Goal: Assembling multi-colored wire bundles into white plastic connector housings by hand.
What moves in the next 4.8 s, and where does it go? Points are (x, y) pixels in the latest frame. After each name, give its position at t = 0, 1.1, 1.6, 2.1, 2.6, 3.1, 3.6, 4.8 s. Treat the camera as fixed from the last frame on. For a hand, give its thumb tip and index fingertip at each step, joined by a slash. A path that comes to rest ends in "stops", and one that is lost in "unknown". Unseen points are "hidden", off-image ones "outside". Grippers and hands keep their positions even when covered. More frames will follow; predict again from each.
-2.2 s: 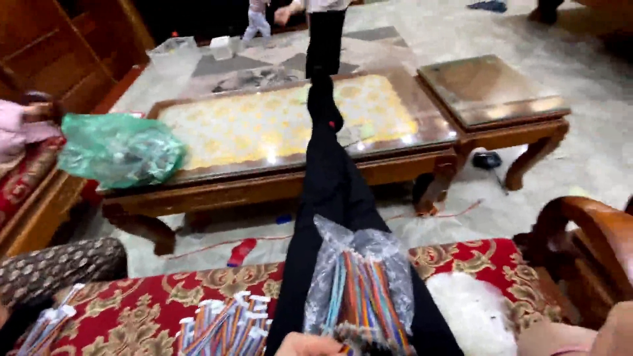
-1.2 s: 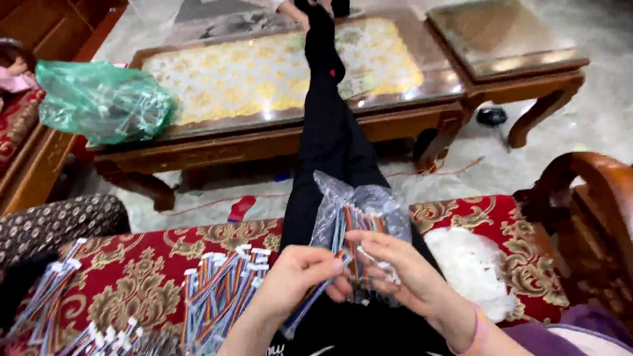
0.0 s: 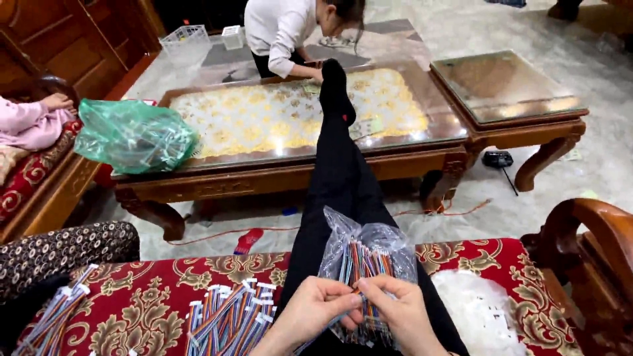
rainbow ribbon wire bundle: (326, 322) (348, 308) (351, 294) (349, 307) (319, 322) (312, 323) (311, 322) (317, 323)
white plastic connector housing: hidden hidden (355, 291) (356, 307) (362, 303) (360, 307) (359, 306) (357, 311)
handful of white connector housings: hidden hidden hidden hidden (401, 321) (402, 324) hidden (387, 309)
left hand: (363, 298)/(365, 308) (368, 302)/(369, 314) (358, 297)/(364, 303) (356, 310)/(364, 312) (355, 317)/(354, 328) (351, 317)/(353, 321) (350, 314)/(349, 321) (349, 320)/(351, 328)
right hand: (361, 282)/(355, 289) (360, 288)/(354, 290) (363, 283)/(350, 284) (357, 303)/(342, 296) (367, 308)/(361, 300) (369, 312)/(356, 302) (366, 310)/(357, 301) (358, 316)/(355, 312)

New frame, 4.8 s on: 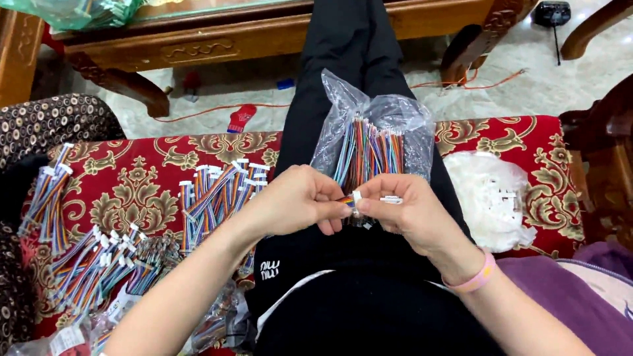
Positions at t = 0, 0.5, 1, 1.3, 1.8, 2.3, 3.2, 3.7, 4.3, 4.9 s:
rainbow ribbon wire bundle: (309, 214) (307, 216) (306, 223) (311, 219) (315, 214) (314, 222) (312, 228) (306, 229) (312, 192) (395, 180)
white plastic connector housing: (356, 201) (353, 202) (349, 206) (353, 201) (350, 201) (352, 204) (352, 202) (342, 209) hidden hidden
handful of white connector housings: (392, 200) (387, 204) (382, 209) (388, 203) (385, 205) (388, 204) (387, 207) (375, 212) (458, 178) (447, 214)
left hand: (346, 213)/(348, 220) (345, 214)/(346, 222) (339, 215)/(344, 224) (342, 211)/(346, 226) (339, 207)/(339, 224) (328, 198)/(336, 203) (331, 207)/(330, 213) (321, 207)/(326, 211) (323, 192)/(322, 176) (390, 187)/(393, 180)
right hand: (357, 206)/(354, 201) (355, 208)/(352, 202) (349, 211)/(344, 202) (356, 208)/(350, 199) (351, 204)/(347, 196) (355, 206)/(350, 201) (357, 205)/(350, 198) (345, 210)/(340, 205) (441, 151)/(433, 132) (428, 182)/(410, 214)

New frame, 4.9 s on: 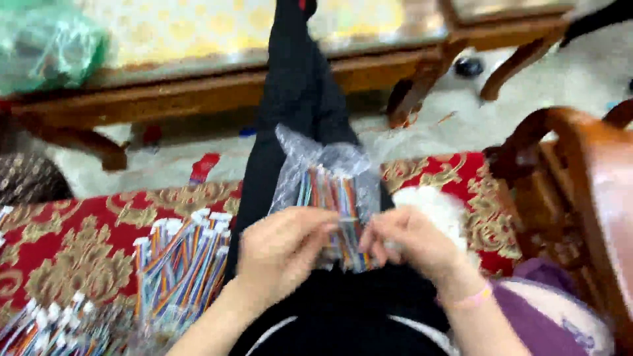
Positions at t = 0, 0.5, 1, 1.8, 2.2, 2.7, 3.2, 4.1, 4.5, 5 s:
rainbow ribbon wire bundle: (341, 220) (324, 194) (298, 199) (283, 258) (293, 277) (294, 278) (294, 279) (292, 280) stops
white plastic connector housing: hidden (345, 257) (334, 250) (285, 309) (272, 316) (272, 319) (270, 321) stops
handful of white connector housings: (392, 245) (375, 266) hidden hidden hidden hidden hidden hidden (349, 247) (348, 237)
left hand: (334, 228)/(336, 221) (333, 268)/(329, 248) (324, 237)/(332, 224) (294, 218)/(308, 217) (327, 250)/(330, 246) (326, 251)/(330, 250) stops
right hand: (372, 218)/(362, 249) (343, 246)/(352, 267) (325, 256)/(347, 275) (329, 260)/(319, 267) (307, 224)/(306, 234) (319, 212)/(316, 226) (318, 210)/(324, 234) (319, 210)/(321, 239) (319, 214)/(321, 242) (309, 224)/(304, 225)

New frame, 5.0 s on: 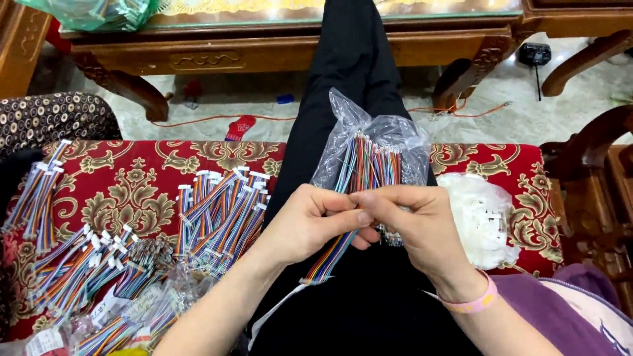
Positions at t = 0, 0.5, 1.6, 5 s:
rainbow ribbon wire bundle: (337, 246) (320, 212) (355, 227) (348, 231)
handful of white connector housings: (394, 213) (390, 206) (390, 232) (388, 230)
left hand: (373, 218)/(376, 224) (340, 182)/(350, 191) (356, 231)/(367, 233) unknown
right hand: (363, 192)/(357, 193) (393, 178)/(371, 168) (363, 209)/(363, 208) (359, 231)/(342, 222)

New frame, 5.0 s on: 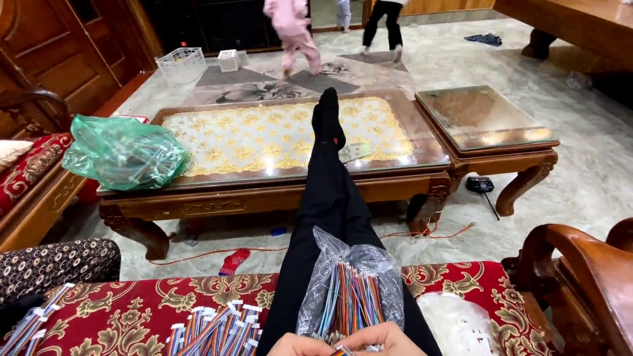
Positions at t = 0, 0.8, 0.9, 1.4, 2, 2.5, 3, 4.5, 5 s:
rainbow ribbon wire bundle: (338, 353) (341, 354) outside outside outside outside outside outside outside
white plastic connector housing: (347, 350) (349, 351) (349, 352) (349, 355) outside (348, 355) outside outside outside
right hand: (348, 351)/(333, 344) (349, 350)/(335, 344) (348, 353)/(333, 344) (343, 354)/(333, 349) (343, 355)/(333, 351) (348, 354)/(343, 348) (350, 355)/(343, 351) outside/(342, 353) outside

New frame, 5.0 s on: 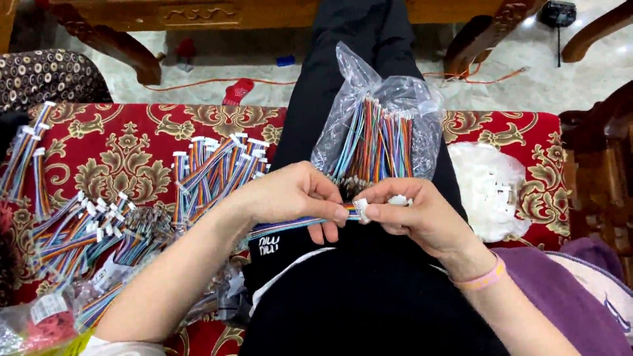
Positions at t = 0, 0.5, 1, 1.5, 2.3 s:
white plastic connector housing: (361, 211) (359, 207) (357, 205) (356, 206) (357, 197)
handful of white connector housings: (399, 201) (394, 199) (392, 201) (387, 204) (385, 196)
left hand: (346, 217)/(348, 224) (345, 215)/(344, 225) (346, 218)/(345, 227) (347, 215)/(346, 224) (349, 202)/(347, 217)
right hand: (368, 214)/(359, 202) (363, 208)/(356, 197) (362, 207)/(358, 198) (358, 209)/(355, 203) (357, 199)/(356, 198)

